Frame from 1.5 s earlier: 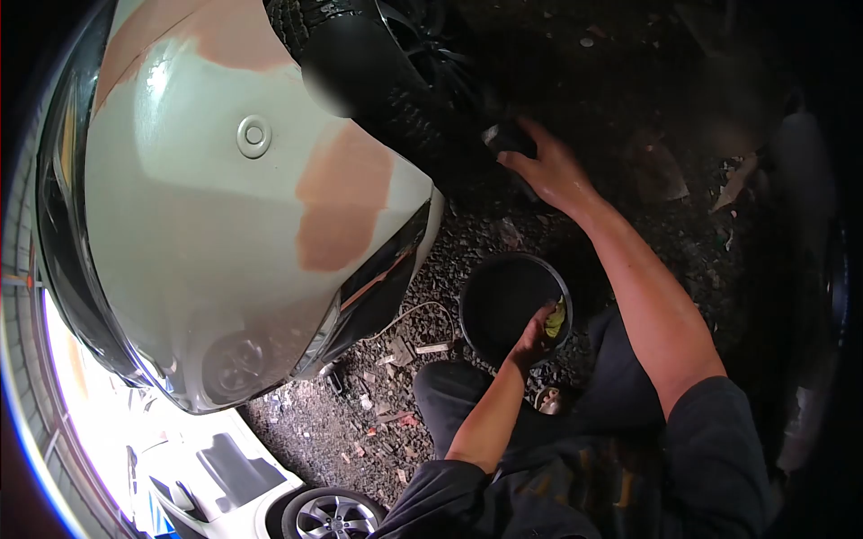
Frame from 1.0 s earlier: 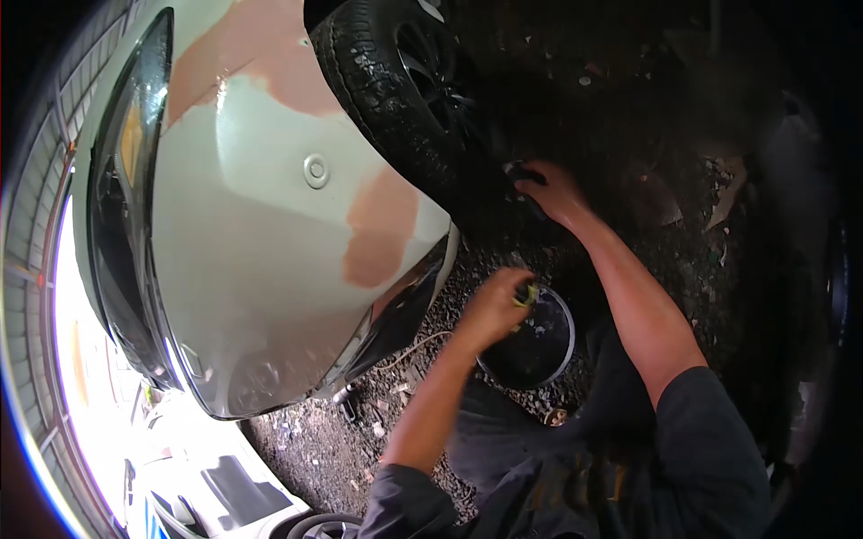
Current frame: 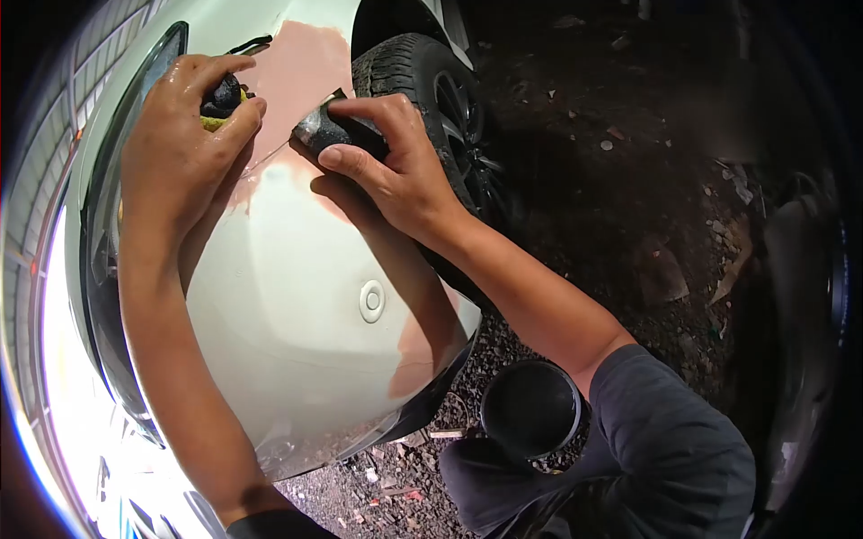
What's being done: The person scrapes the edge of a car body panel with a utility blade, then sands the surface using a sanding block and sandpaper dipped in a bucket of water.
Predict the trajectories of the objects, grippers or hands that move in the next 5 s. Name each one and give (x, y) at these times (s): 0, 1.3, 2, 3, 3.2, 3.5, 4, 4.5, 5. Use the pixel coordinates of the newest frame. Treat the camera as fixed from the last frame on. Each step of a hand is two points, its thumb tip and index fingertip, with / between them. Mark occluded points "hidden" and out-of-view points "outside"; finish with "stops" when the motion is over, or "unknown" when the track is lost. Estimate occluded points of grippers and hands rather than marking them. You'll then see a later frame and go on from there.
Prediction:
black sanding block with sandpaper: (337, 136) (341, 134) (347, 125) (373, 113) (391, 178) (385, 180) (315, 94) (333, 127) (325, 157)
right hand: (325, 161)/(343, 105) (337, 174)/(344, 120) (333, 167)/(345, 105) (365, 149)/(374, 103) (381, 196)/(385, 140) (370, 199)/(377, 140) (310, 142)/(321, 92) (319, 176)/(327, 105) (310, 183)/(320, 112)

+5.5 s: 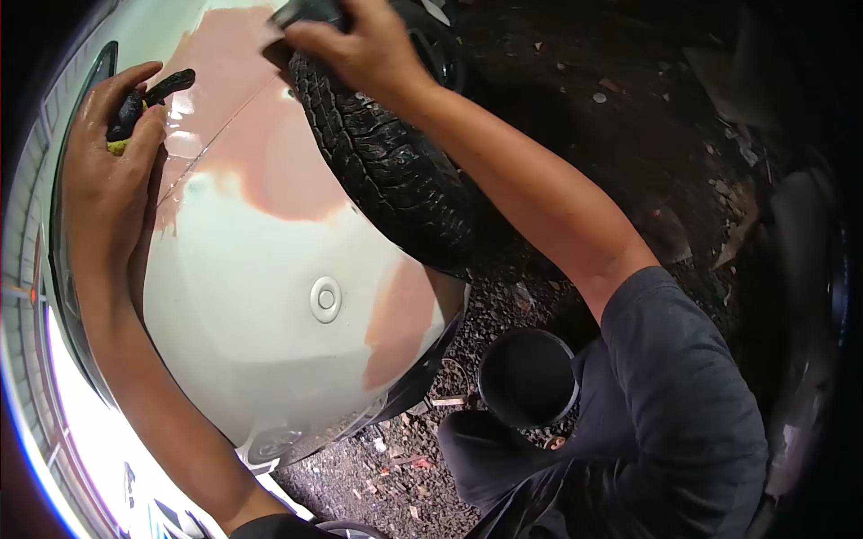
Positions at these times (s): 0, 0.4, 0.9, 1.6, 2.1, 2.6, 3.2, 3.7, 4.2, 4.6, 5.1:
black sanding block with sandpaper: (310, 15) (569, 243) (424, 306) (413, 309) (423, 252) (406, 317) (460, 273) (451, 278) (416, 308) (425, 282) (425, 285)
yellow and black sponge rag: (127, 120) (132, 114) (145, 177) (137, 217) (141, 273) (152, 327) (153, 312) (149, 256) (178, 230) (183, 236) (168, 255)
left hand: (152, 104)/(153, 69) (167, 112)/(164, 84) (168, 186)/(153, 154) (155, 227)/(134, 199) (217, 338)/(197, 317) (185, 305)/(172, 275) (183, 305)/(175, 281) (123, 293)/(138, 294) (146, 306)/(152, 297) (146, 300)/(150, 299) (137, 316)/(142, 317)
right hand: (297, 36)/(316, 8) (563, 216)/(562, 213) (414, 300)/(435, 262) (404, 287)/(418, 262) (412, 250)/(427, 225) (407, 280)/(432, 279) (451, 261)/(465, 271) (440, 266)/(460, 275) (408, 298)/(426, 290) (419, 273)/(439, 266) (418, 286)/(434, 279)

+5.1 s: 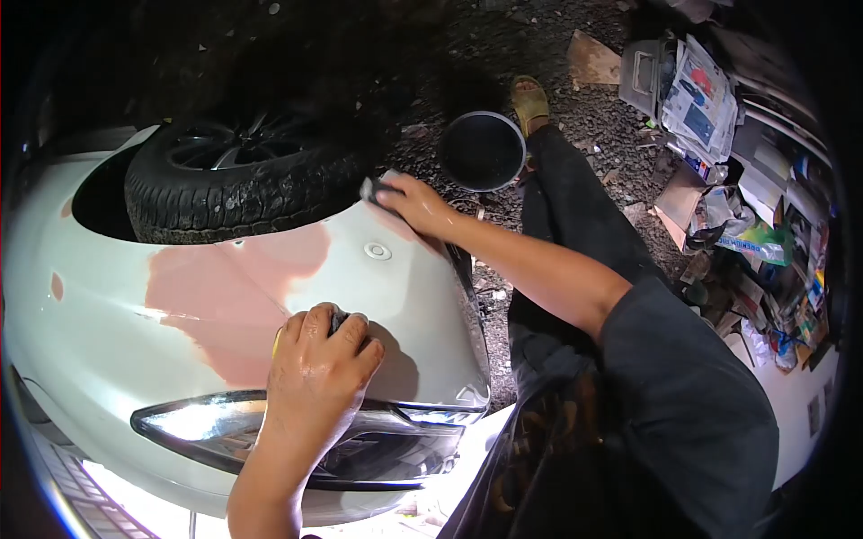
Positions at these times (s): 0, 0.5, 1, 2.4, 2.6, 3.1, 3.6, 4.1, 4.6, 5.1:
black sanding block with sandpaper: (383, 197) (412, 230) (395, 203) (367, 181) (400, 223) (392, 189) (414, 213) (419, 224) (393, 184) (396, 216)
right hand: (383, 201)/(380, 191) (404, 225)/(399, 213) (395, 218)/(392, 201) (370, 196)/(368, 180) (394, 225)/(386, 207) (392, 202)/(388, 188) (411, 220)/(409, 204) (408, 224)/(409, 205) (390, 199)/(392, 188) (388, 223)/(387, 205)

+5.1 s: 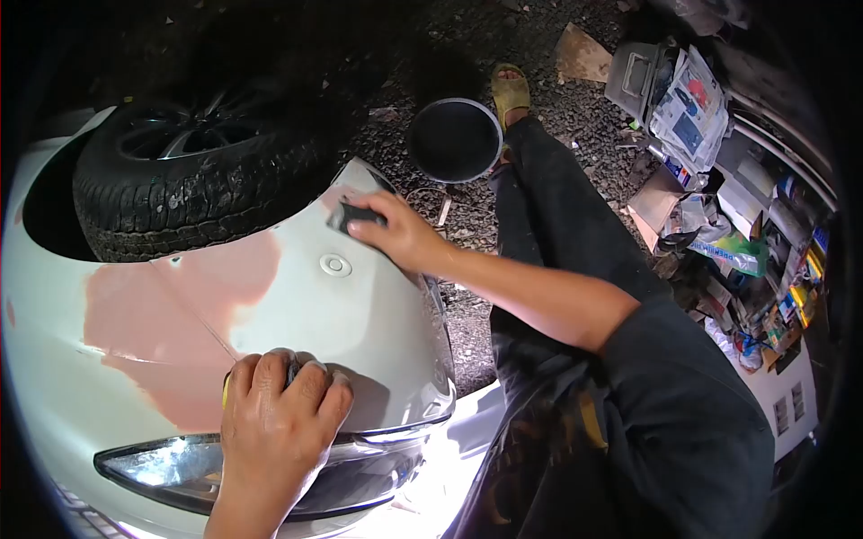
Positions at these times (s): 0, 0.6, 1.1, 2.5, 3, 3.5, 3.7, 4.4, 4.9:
black sanding block with sandpaper: (357, 218) (310, 188) (338, 228) (358, 202) (390, 235) (372, 192) (372, 193) (380, 198) (384, 247)
yellow and black sponge rag: (290, 372) (249, 382) (243, 384) (269, 370) (253, 353) (257, 341) stops
left hand: (326, 397)/(328, 385) (338, 407)/(335, 396) (336, 409)/(331, 407) (310, 379)/(321, 353) (295, 375)/(321, 356) (303, 364)/(327, 344) (303, 365)/(326, 343) (303, 362)/(327, 339) (304, 370)/(325, 343)
right hand: (349, 227)/(348, 203) (313, 206)/(313, 180) (332, 235)/(326, 205) (369, 223)/(352, 204) (391, 241)/(373, 221) (374, 206)/(363, 186) (371, 202)/(363, 183) (380, 225)/(369, 204) (381, 252)/(371, 220)

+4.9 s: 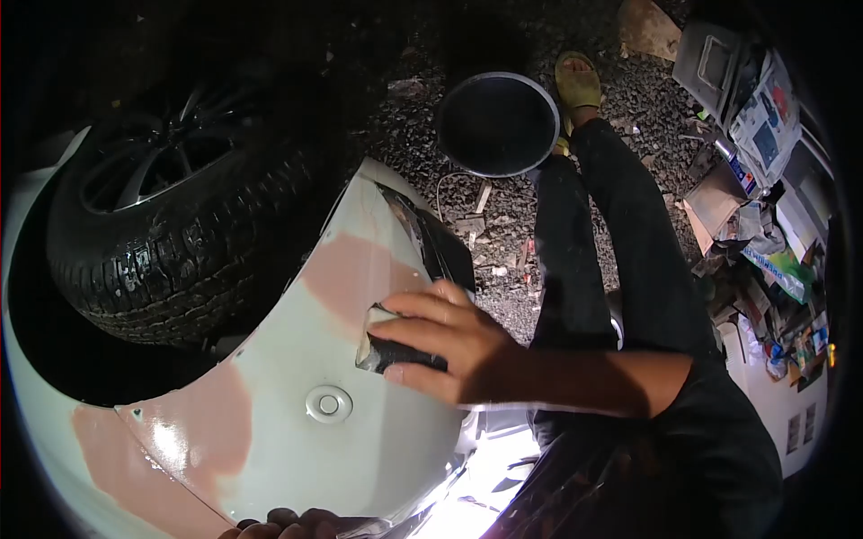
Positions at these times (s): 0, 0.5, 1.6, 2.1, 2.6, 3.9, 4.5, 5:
black sanding block with sandpaper: (398, 348) (375, 247) (382, 313) (387, 258) (377, 283) (382, 271) (399, 315) (377, 237)
yellow and black sponge rag: (248, 524) (249, 527) (241, 538) stops
left hand: (307, 534)/(324, 529) (313, 534)/(325, 530) (321, 538)/(324, 525) stops
right hand: (393, 355)/(377, 305) (370, 290)/(366, 247) (374, 312)/(368, 270) (377, 292)/(375, 253) (370, 301)/(354, 257) (379, 293)/(358, 251) (391, 308)/(382, 265) (374, 272)/(370, 234)

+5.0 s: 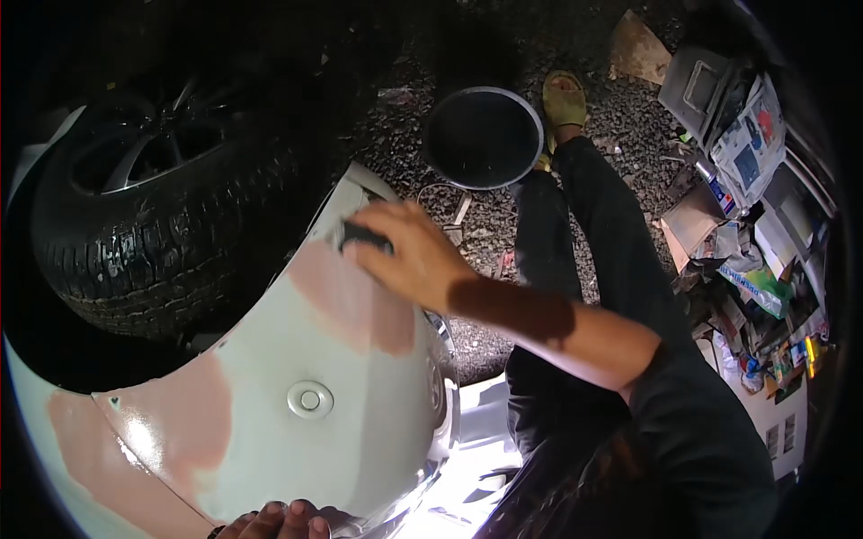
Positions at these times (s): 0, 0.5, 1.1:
black sanding block with sandpaper: (363, 239) (361, 337) (564, 392)
yellow and black sponge rag: (217, 532) (342, 494) (544, 364)
left hand: (306, 538)/(315, 516) outside/(310, 522) (570, 369)/(524, 319)
right hand: (358, 272)/(356, 235) (354, 333)/(339, 291) (560, 420)/(550, 291)

